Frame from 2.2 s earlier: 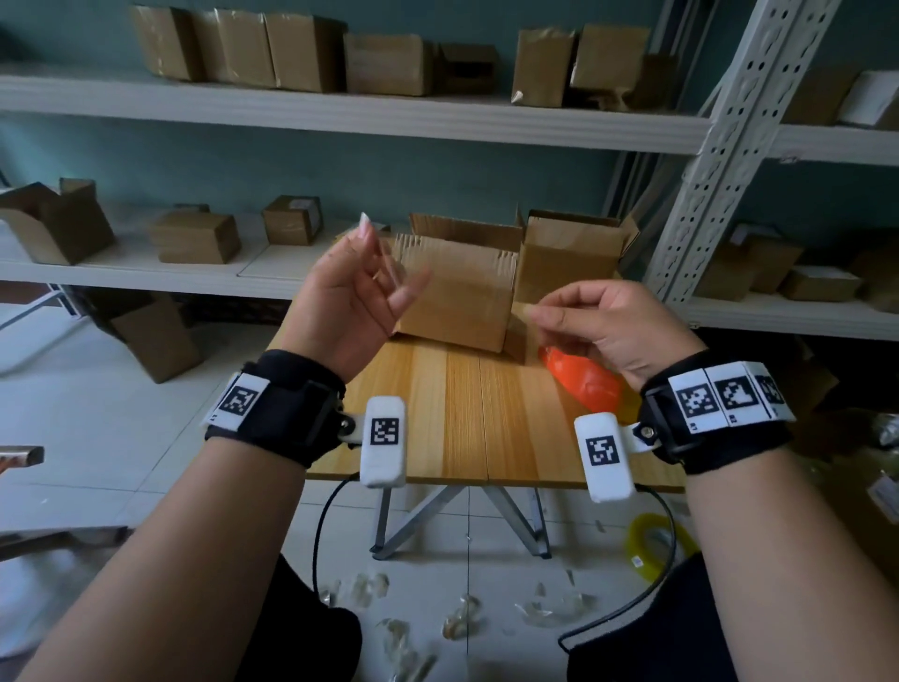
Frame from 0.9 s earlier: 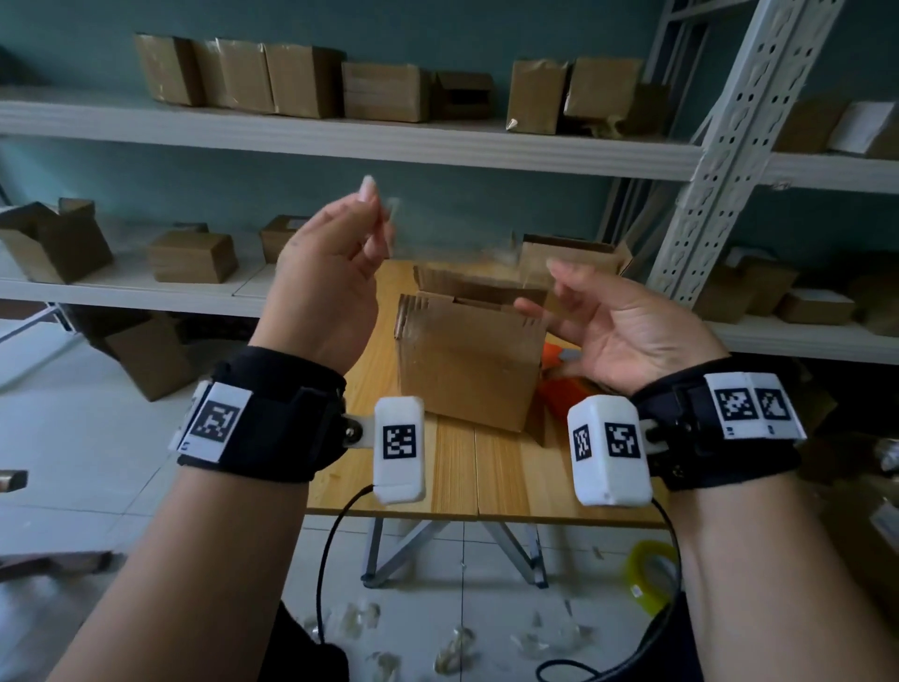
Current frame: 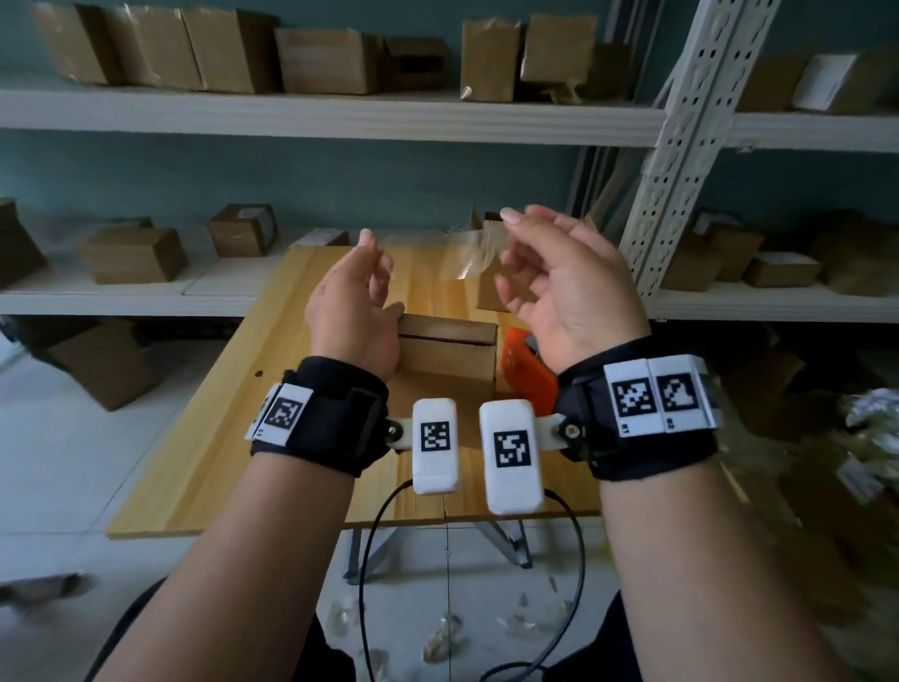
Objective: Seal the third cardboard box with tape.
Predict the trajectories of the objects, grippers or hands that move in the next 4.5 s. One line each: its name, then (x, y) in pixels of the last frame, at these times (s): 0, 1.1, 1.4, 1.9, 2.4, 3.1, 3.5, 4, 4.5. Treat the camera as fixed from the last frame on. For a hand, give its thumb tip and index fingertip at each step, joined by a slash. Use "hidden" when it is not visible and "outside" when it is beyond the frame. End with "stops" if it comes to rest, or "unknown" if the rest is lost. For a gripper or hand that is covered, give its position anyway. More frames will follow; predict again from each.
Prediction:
small brown cardboard box: (447, 364) (447, 364) (447, 364) (447, 364) (447, 364) (447, 364) (447, 364) (422, 392) (424, 389)
strip of clear tape: (440, 253) (400, 294) (402, 305) (388, 320) (395, 331) stops
left hand: (365, 245)/(367, 238) (331, 274)/(332, 279) (320, 292)/(321, 300) (299, 313)/(297, 319) (312, 338)/(313, 339) (322, 349)/(322, 356) (328, 349)/(327, 361) (331, 353)/(325, 368) (333, 374)/(344, 343)
right hand: (506, 226)/(521, 221) (460, 282)/(482, 267) (463, 283)/(490, 267) (441, 289)/(481, 265) (445, 295)/(490, 263) (450, 297)/(494, 266) stops

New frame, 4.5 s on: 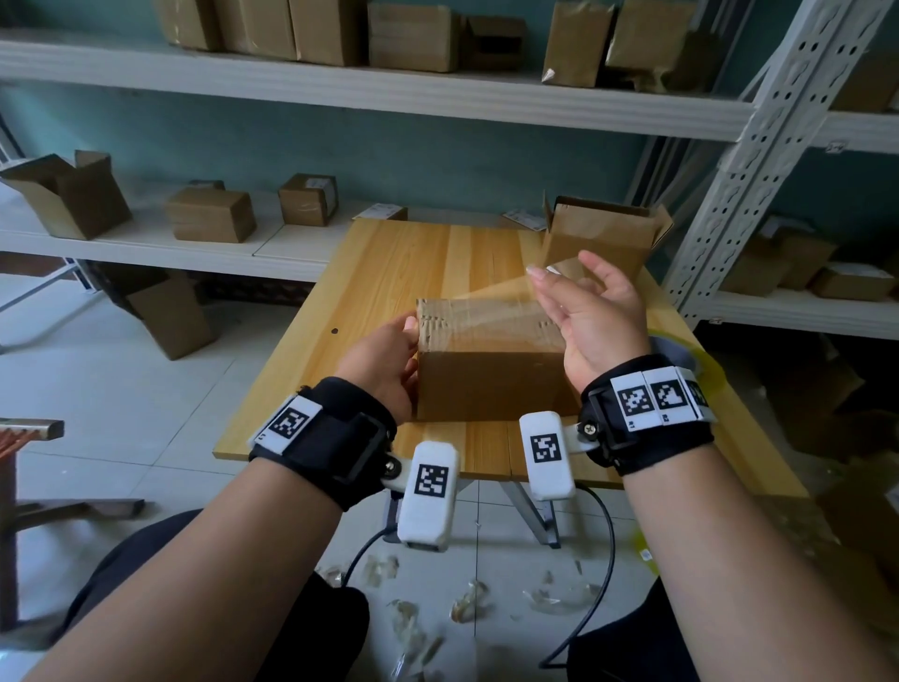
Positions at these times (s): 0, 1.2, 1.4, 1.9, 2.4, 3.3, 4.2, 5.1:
strip of clear tape: (480, 302) (509, 290) (508, 290) (503, 273) (503, 281) (505, 315) (501, 319) (500, 320)
left hand: (414, 335)/(426, 307) (501, 321)/(479, 297) (498, 320)/(475, 295) (517, 331)/(470, 298) (506, 334)/(470, 304) stops
right hand: (536, 272)/(578, 251) (552, 261)/(566, 275) (558, 260)/(571, 290) (543, 219)/(554, 258) (560, 238)/(574, 278) (558, 298)/(572, 328) (556, 307)/(560, 329) (551, 312)/(550, 329)

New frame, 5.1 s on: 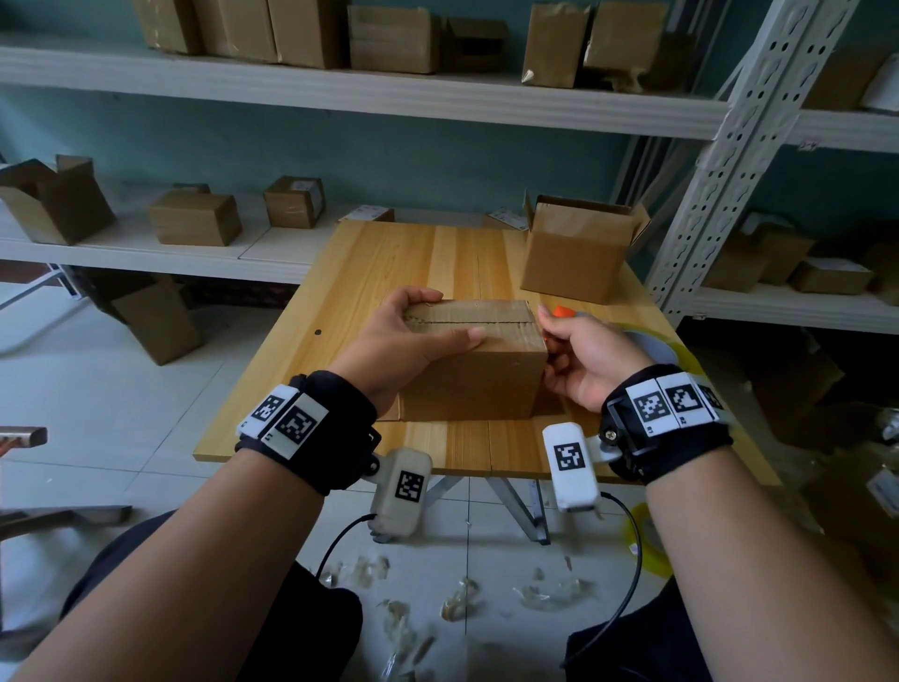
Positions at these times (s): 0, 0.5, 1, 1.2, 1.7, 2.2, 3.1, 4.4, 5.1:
small brown cardboard box: (472, 361) (473, 361) (471, 361) (473, 361) (472, 362) (469, 352) (480, 352) (496, 341) (484, 274)
left hand: (482, 332)/(447, 300) (485, 331)/(448, 300) (482, 332)/(448, 300) (482, 334)/(447, 301) (490, 333)/(443, 299) (495, 310)/(429, 307) (484, 312)/(479, 290) (484, 280)/(446, 325) (495, 263)/(478, 220)
right hand: (530, 309)/(530, 326) (531, 311)/(526, 328) (530, 312)/(522, 330) (531, 309)/(519, 336) (535, 326)/(526, 350) (537, 301)/(515, 302) (494, 322)/(488, 287) (502, 286)/(557, 304) (530, 251)/(526, 286)

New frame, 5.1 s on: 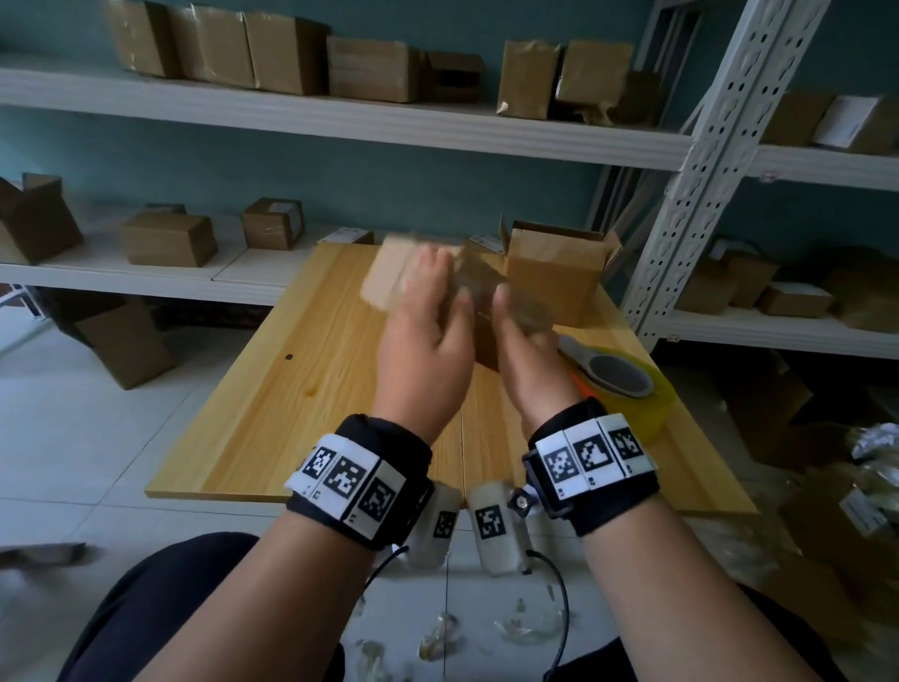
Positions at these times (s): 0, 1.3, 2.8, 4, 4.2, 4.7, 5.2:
small brown cardboard box: (457, 300) (454, 196) (472, 252) (437, 219) (446, 209) (528, 200) (523, 212)
left hand: (465, 290)/(449, 246) (419, 201)/(416, 231) (468, 258)/(405, 262) (379, 266)/(416, 288) (383, 247)/(408, 265) (419, 235)/(434, 240) (412, 256)/(468, 259)
right hand: (502, 277)/(500, 311) (481, 257)/(552, 193) (486, 281)/(520, 290) (466, 270)/(505, 229) (494, 257)/(499, 254) (588, 245)/(544, 237) (574, 252)/(545, 251)

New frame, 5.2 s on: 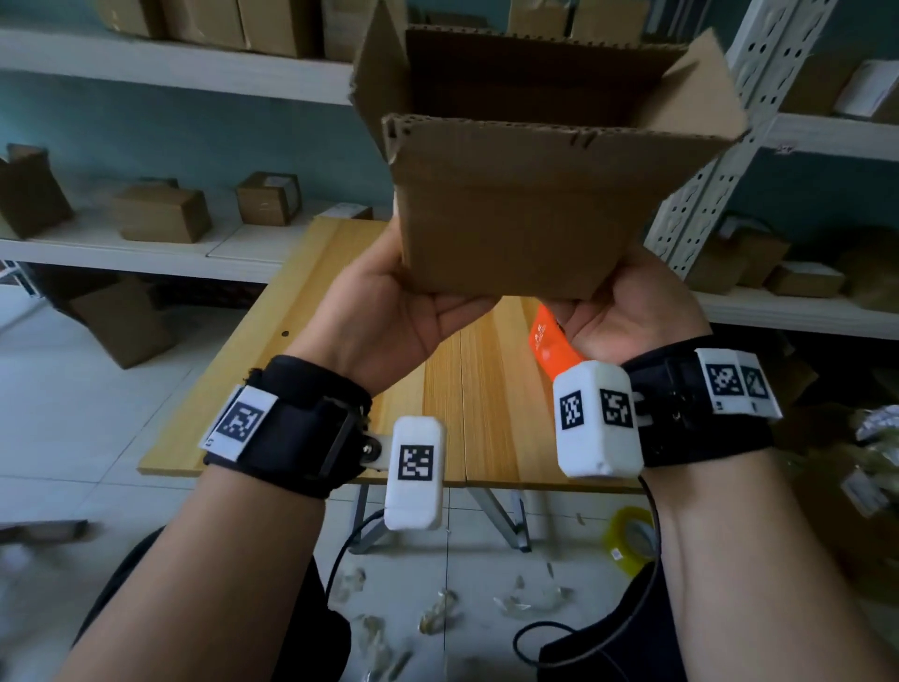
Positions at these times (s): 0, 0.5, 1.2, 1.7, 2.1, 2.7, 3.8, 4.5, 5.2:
small brown cardboard box: (531, 176) (560, 180) (492, 184) (503, 177) (481, 244) (472, 202) (482, 215) (470, 244) (458, 289)
left hand: (412, 223)/(471, 227) (413, 236)/(453, 218) (390, 243)/(417, 226) (380, 184)/(424, 205) (416, 222)/(413, 219) (367, 213)/(406, 229) (397, 245)/(407, 222) (360, 227)/(397, 248) (384, 275)/(399, 278)
right hand: (584, 220)/(553, 219) (602, 265)/(598, 243) (575, 229)/(553, 218) (591, 197)/(527, 245) (524, 240)/(571, 321) (559, 200)/(562, 187) (551, 249)/(547, 289) (563, 200)/(539, 226) (559, 223)/(531, 232)

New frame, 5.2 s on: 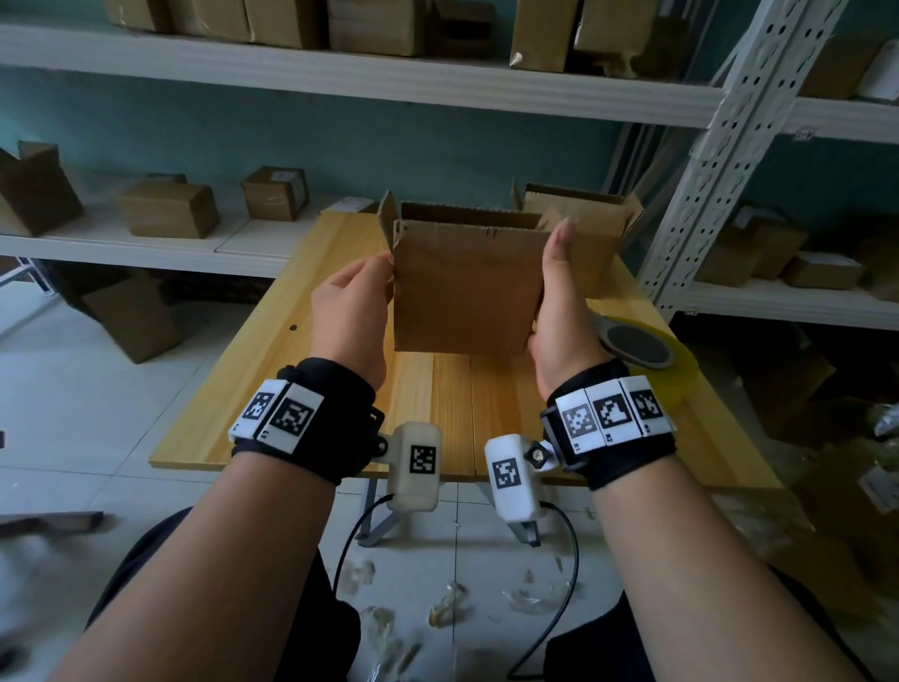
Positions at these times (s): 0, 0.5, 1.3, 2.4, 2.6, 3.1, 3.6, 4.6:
small brown cardboard box: (466, 281) (466, 307) (466, 306) (456, 303) (460, 265) (532, 180) (586, 228) (575, 265)
left hand: (391, 267)/(407, 271) (380, 296)/(391, 272) (307, 261)/(325, 259) (375, 271)/(392, 270) (378, 242)/(398, 238) (443, 159)/(464, 162) (494, 190)/(522, 213) (502, 241)/(506, 243)
right hand: (571, 212)/(541, 222) (540, 243)/(541, 271) (656, 234)/(625, 246) (560, 235)/(519, 263) (561, 197)/(529, 226) (648, 109)/(588, 167) (708, 166)/(654, 199) (652, 215)/(651, 247)

